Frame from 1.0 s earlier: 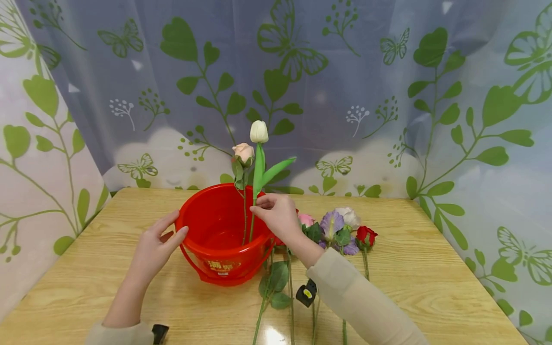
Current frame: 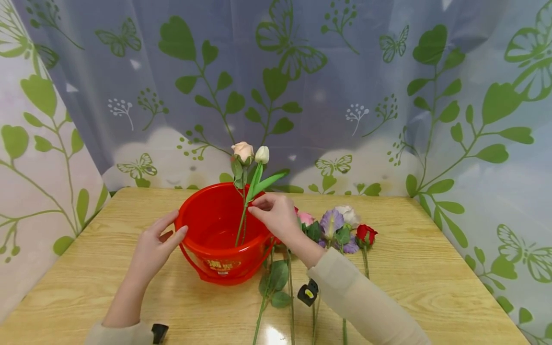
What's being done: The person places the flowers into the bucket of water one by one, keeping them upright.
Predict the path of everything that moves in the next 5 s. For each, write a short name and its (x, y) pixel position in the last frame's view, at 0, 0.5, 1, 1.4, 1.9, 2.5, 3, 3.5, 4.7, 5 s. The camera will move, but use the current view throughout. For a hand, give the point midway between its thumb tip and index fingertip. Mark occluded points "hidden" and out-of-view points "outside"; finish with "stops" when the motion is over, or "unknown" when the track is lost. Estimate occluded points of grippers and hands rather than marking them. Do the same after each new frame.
right hand: (251, 206) (261, 207) (276, 212) (289, 216) (315, 228) (345, 238) (359, 244) (366, 249) (362, 267) (361, 267)

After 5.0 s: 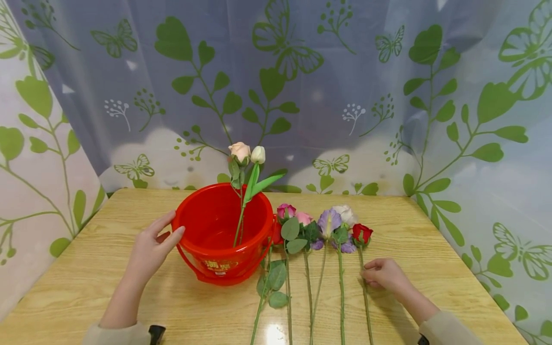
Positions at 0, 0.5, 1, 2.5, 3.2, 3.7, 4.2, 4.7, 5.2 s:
red rose with bare stem: (362, 268) (362, 268) (363, 268) (365, 252) (349, 245) (337, 240) (323, 235) (308, 230) (292, 226)
right hand: (359, 266) (358, 268) (358, 268) (359, 251) (346, 245) (334, 241) (320, 235) (306, 232) (291, 228)

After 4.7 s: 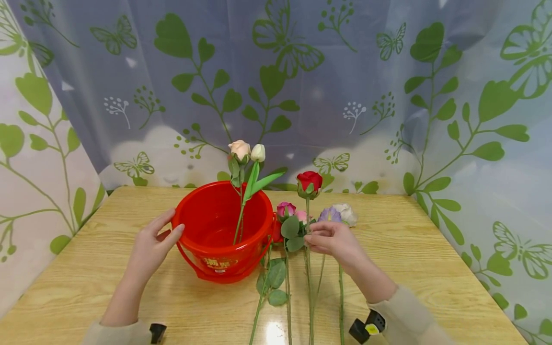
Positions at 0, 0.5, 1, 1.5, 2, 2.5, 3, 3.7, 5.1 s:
red rose with bare stem: (308, 228) (292, 224) (280, 220) (283, 211) (298, 182) (307, 161) (294, 163) (272, 173) (235, 189)
right hand: (306, 230) (291, 226) (280, 223) (282, 208) (300, 179) (307, 159) (292, 164) (270, 175) (235, 198)

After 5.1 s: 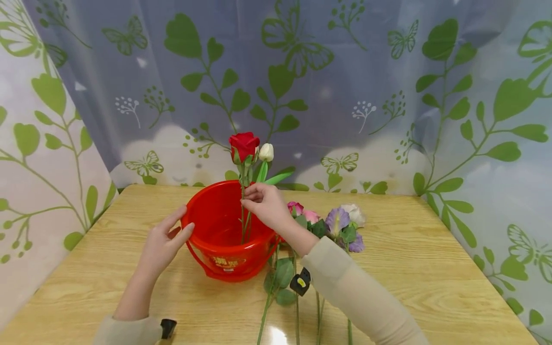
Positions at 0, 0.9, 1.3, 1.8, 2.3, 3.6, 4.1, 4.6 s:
red rose with bare stem: (243, 189) (236, 186) (218, 187) stops
right hand: (244, 198) (244, 200) (250, 201) (268, 206) (295, 216) (336, 238) (343, 243) (347, 249)

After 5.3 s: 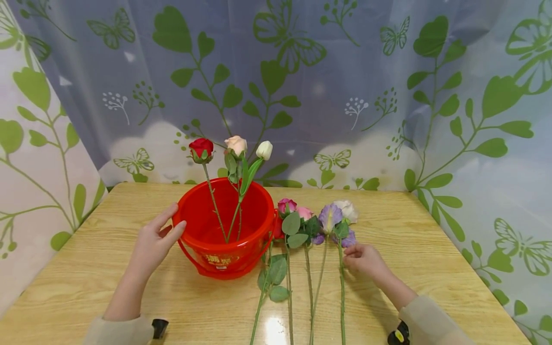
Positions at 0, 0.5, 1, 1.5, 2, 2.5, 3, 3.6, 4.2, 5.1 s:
large white rose: (340, 247) (340, 247) (340, 247) (339, 247) (341, 246) (346, 243) (352, 234) (354, 223) (348, 213) (328, 191)
right hand: (341, 253) (341, 252) (339, 253) (336, 255) (337, 254) (343, 247) (348, 238) (348, 226) (343, 220) (321, 205)

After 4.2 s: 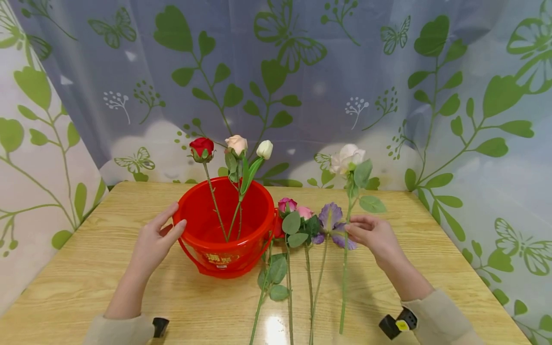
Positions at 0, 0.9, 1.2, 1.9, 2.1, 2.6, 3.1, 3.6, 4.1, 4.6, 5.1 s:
large white rose: (348, 213) (328, 190) (324, 182) (318, 154) (319, 144) (328, 119) (296, 137) (266, 155) (248, 165) (239, 170) (235, 171)
right hand: (343, 220) (321, 204) (316, 199) (307, 176) (306, 164) (308, 138) (283, 158) (260, 180) (247, 192) (241, 199) (238, 200)

